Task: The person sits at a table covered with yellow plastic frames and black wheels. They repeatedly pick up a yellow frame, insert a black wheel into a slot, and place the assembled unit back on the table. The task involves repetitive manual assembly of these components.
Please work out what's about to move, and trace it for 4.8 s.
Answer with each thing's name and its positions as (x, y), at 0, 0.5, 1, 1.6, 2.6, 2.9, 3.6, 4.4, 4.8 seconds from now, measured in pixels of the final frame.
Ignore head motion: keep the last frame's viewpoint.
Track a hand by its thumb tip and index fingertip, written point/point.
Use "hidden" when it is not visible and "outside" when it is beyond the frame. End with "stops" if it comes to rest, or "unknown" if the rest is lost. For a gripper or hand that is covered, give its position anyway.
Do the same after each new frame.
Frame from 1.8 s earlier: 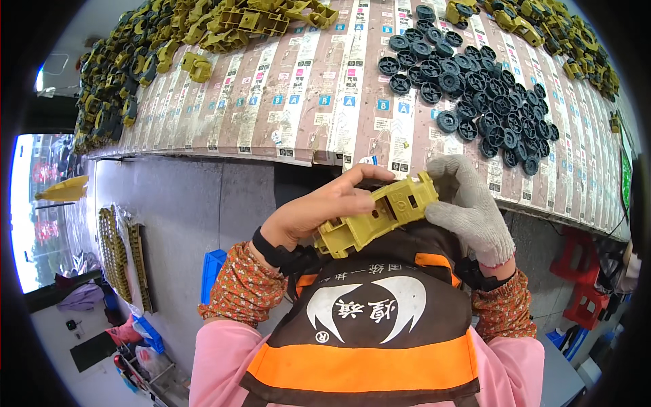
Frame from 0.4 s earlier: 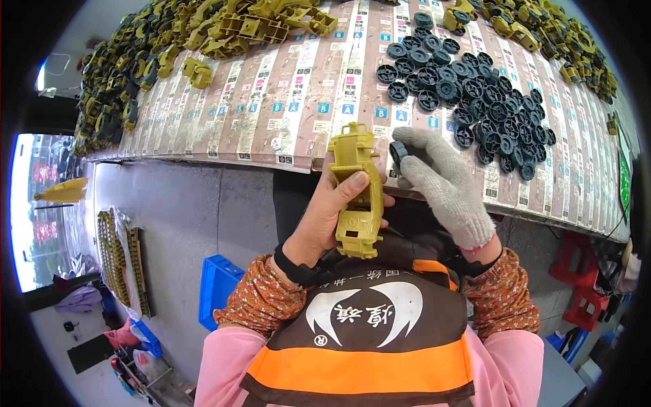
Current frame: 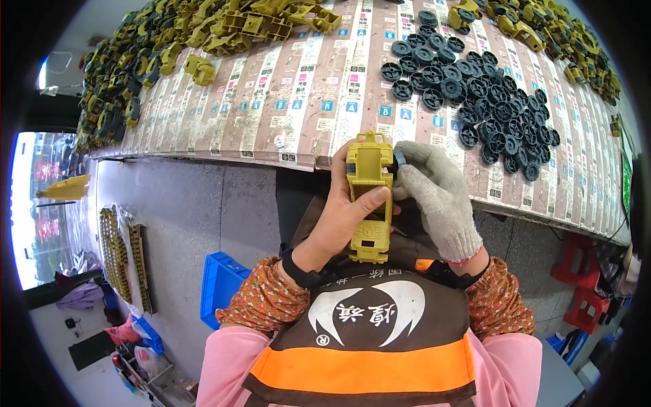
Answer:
yellow toy car frame: (370, 197) (389, 204) (368, 194) (363, 194) (341, 177) (345, 176) hidden hidden hidden
yellow toy car frame: hidden hidden hidden hidden hidden hidden (206, 32) (243, 23) (295, 84)
black plastic wheel: (398, 162) (392, 162) (387, 162) (381, 157) (345, 134) (357, 154) hidden hidden hidden
black plastic wheel: hidden (469, 136) (468, 129) (417, 161) (385, 207) hidden hidden hidden hidden
left hand: (387, 192)/(362, 145) (405, 213)/(386, 154) (385, 185)/(362, 140) (370, 171)/(363, 154) (352, 158)/(313, 125) (369, 170)/(299, 129) (280, 92)/(271, 78) (272, 26)/(249, 32) (262, 81)/(301, 65)
right hand: (406, 169)/(397, 151) (418, 204)/(410, 172) (469, 137)/(481, 132) (420, 166)/(429, 156) (396, 232)/(392, 196) (390, 234)/(391, 188) (537, 3)/(532, 2) (542, 175)/(541, 154) (550, 179)/(549, 169)

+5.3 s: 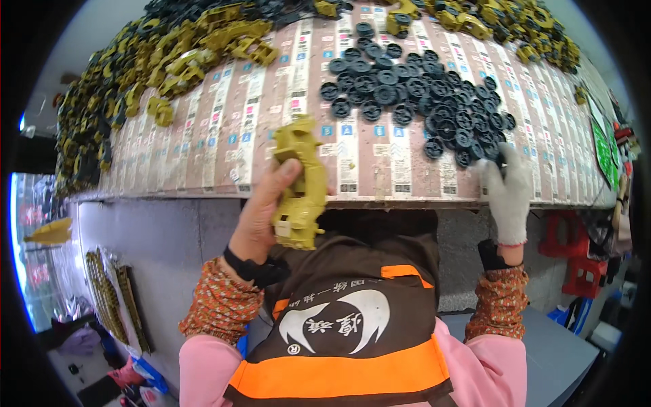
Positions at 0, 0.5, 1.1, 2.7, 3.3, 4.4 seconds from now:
yellow toy car frame: (299, 183) (339, 220) (357, 226) (308, 199) (323, 205) (368, 185)
black plastic wheel: (498, 160) (377, 184) hidden (318, 155) hidden hidden
black plastic wheel: hidden hidden hidden (360, 220) hidden (325, 144)
left hand: (294, 160)/(312, 154) (355, 201)/(347, 174) (376, 235)/(353, 184) (323, 178)/(312, 163) (356, 210)/(316, 161) (339, 163)/(346, 138)
right hand: (492, 165)/(500, 146) (385, 194)/(378, 164) (384, 226)/(385, 181) (367, 234)/(363, 206) (369, 249)/(355, 226) (472, 170)/(474, 153)

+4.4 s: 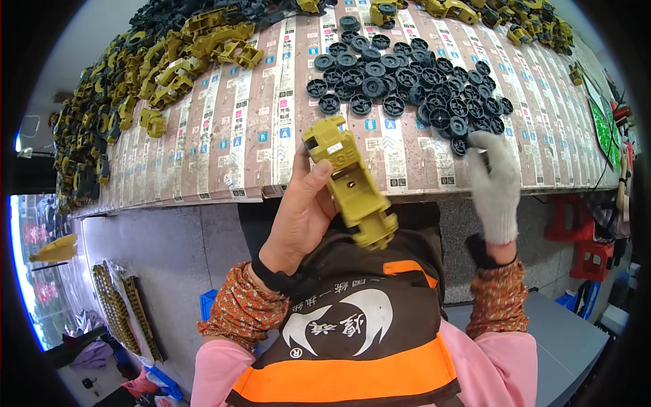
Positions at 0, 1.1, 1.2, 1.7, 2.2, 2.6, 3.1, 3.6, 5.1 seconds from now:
yellow toy car frame: (351, 183) (357, 216) (359, 215) (371, 214) (339, 204) (326, 192) (320, 188) (322, 180) hidden
black plastic wheel: (310, 143) (341, 175) (341, 176) (357, 183) (332, 173) (311, 165) (283, 156) (280, 163) hidden
black plastic wheel: (482, 155) (386, 170) (386, 171) (369, 163) (352, 156) (328, 141) (320, 139) hidden hidden
black plastic wheel: (460, 147) (460, 147) (460, 147) (460, 147) (460, 148) (386, 197) (361, 213) hidden hidden
left hand: (326, 161)/(332, 135) (369, 203)/(345, 156) (371, 205)/(344, 155) (386, 219)/(362, 159) (338, 175)/(345, 167) (318, 164)/(328, 157) (326, 169)/(309, 147) (345, 177)/(275, 135) (216, 83)/(220, 76)
right hand: (468, 158)/(469, 140) (387, 184)/(388, 160) (388, 189)/(388, 162) (409, 204)/(399, 179) (459, 148)/(469, 144) (393, 202)/(394, 182) (374, 232)/(369, 200) (347, 245)/(357, 183) (380, 92)/(379, 86)

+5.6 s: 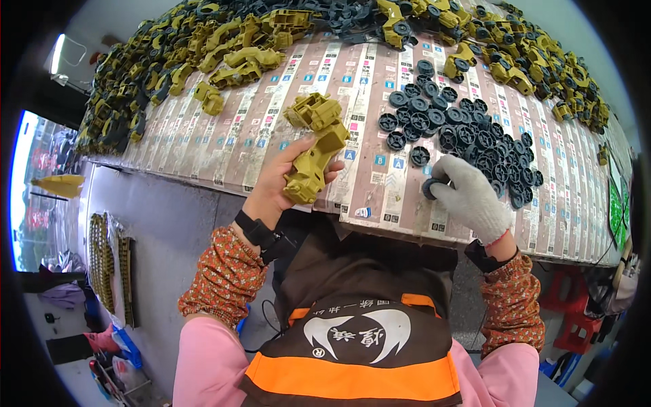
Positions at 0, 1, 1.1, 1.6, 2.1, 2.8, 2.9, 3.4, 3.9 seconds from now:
yellow toy car frame: (315, 165) (358, 224) (360, 227) (372, 237) (377, 241) (340, 212) (341, 211) (341, 207) (342, 206)
yellow toy car frame: (313, 114) (319, 129) stops
black plastic wheel: (433, 188) (405, 198) (402, 199) (400, 207) (380, 194) (351, 174) stops
black plastic wheel: (419, 157) (419, 157) (419, 157) (419, 157) (419, 157) (415, 172) (393, 199) (380, 235) (377, 240)
left hand: (309, 136)/(332, 140) (362, 194)/(382, 193) (364, 199)/(381, 200) (386, 227)/(375, 194) (392, 244)/(378, 203) (349, 193)/(347, 183) (348, 191)/(345, 182) (354, 193)/(338, 175) (360, 200)/(331, 171)
right hand: (444, 182)/(446, 175) (414, 206)/(410, 183) (411, 209)/(407, 185) (403, 221)/(405, 195) (404, 239)/(401, 212) (409, 178)/(419, 170) (394, 206)/(401, 196) (383, 247)/(385, 225) (385, 255)/(382, 232)

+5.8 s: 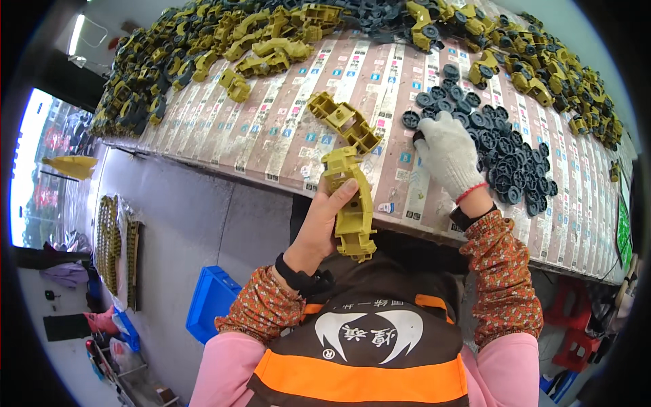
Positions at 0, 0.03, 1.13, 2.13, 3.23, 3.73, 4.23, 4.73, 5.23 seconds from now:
yellow toy car frame: (350, 203) (350, 204) (389, 230) (374, 202) (378, 186) (423, 149) (545, 31) hidden hidden
yellow toy car frame: (345, 122) (345, 122) (345, 122) (345, 122) (345, 122) (345, 122) (340, 124) (327, 149) (325, 153)
black plastic wheel: hidden hidden (382, 199) hidden (353, 151) (400, 117) hidden hidden hidden
black plastic wheel: (420, 138) (420, 138) hidden (385, 156) (385, 144) hidden hidden hidden hidden
black plastic wheel: hidden hidden (438, 134) (446, 191) (414, 211) hidden hidden hidden hidden
yellow toy car with black wheels: hidden hidden hidden hidden hidden (477, 17) (477, 17) (482, 12) (496, 11)
left hand: (351, 183)/(352, 172) (353, 182)/(353, 171) (402, 234)/(383, 182) (381, 187)/(384, 178) (393, 177)/(377, 157) (438, 160)/(402, 116) (346, 163)/(349, 151) (343, 185)/(341, 173) (340, 188)/(340, 177)
right hand: (422, 141)/(428, 134) (423, 141)/(429, 133) (421, 214)/(418, 197) (446, 195)/(452, 181) (419, 230)/(417, 201) (415, 210)/(441, 160) (541, 47)/(553, 44) (450, 24)/(439, 10) (475, 24)/(466, 11)

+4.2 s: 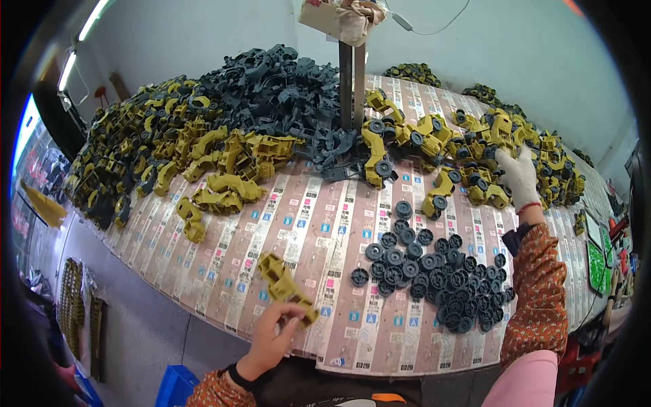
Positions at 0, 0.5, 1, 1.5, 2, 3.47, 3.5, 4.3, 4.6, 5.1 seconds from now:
yellow toy car frame: (287, 289) (278, 306) (275, 311) (275, 310) (277, 308) (275, 308) (276, 308) (280, 300) (302, 296) (305, 282)
yellow toy car with black wheels: (431, 137) (435, 129) (449, 124) (450, 131) (450, 131) (450, 131) (450, 131) hidden hidden hidden
yellow toy car with black wheels: (405, 132) (404, 133) (403, 134) (417, 125) (441, 119) (441, 119) (441, 119) hidden hidden hidden
small clear plastic bag: hidden hidden (391, 149) (391, 149) (400, 146) (394, 136) (393, 136) (395, 151) (395, 151) hidden
left hand: (295, 322)/(297, 311) (295, 335)/(293, 327) (293, 339)/(291, 331) (291, 338)/(292, 330) (292, 338)/(292, 330) (287, 335)/(291, 327) (287, 335)/(291, 327) (284, 313)/(267, 293) (294, 315)/(295, 294) (302, 272)/(263, 256)
right hand: (496, 155)/(510, 143) (401, 144)/(390, 128) (427, 135)/(418, 121) (414, 155)/(411, 152) (415, 142)/(414, 136) (402, 133)/(403, 129) (399, 135)/(398, 131) (440, 234)/(436, 226) (411, 243)/(416, 234) (409, 252)/(413, 234)

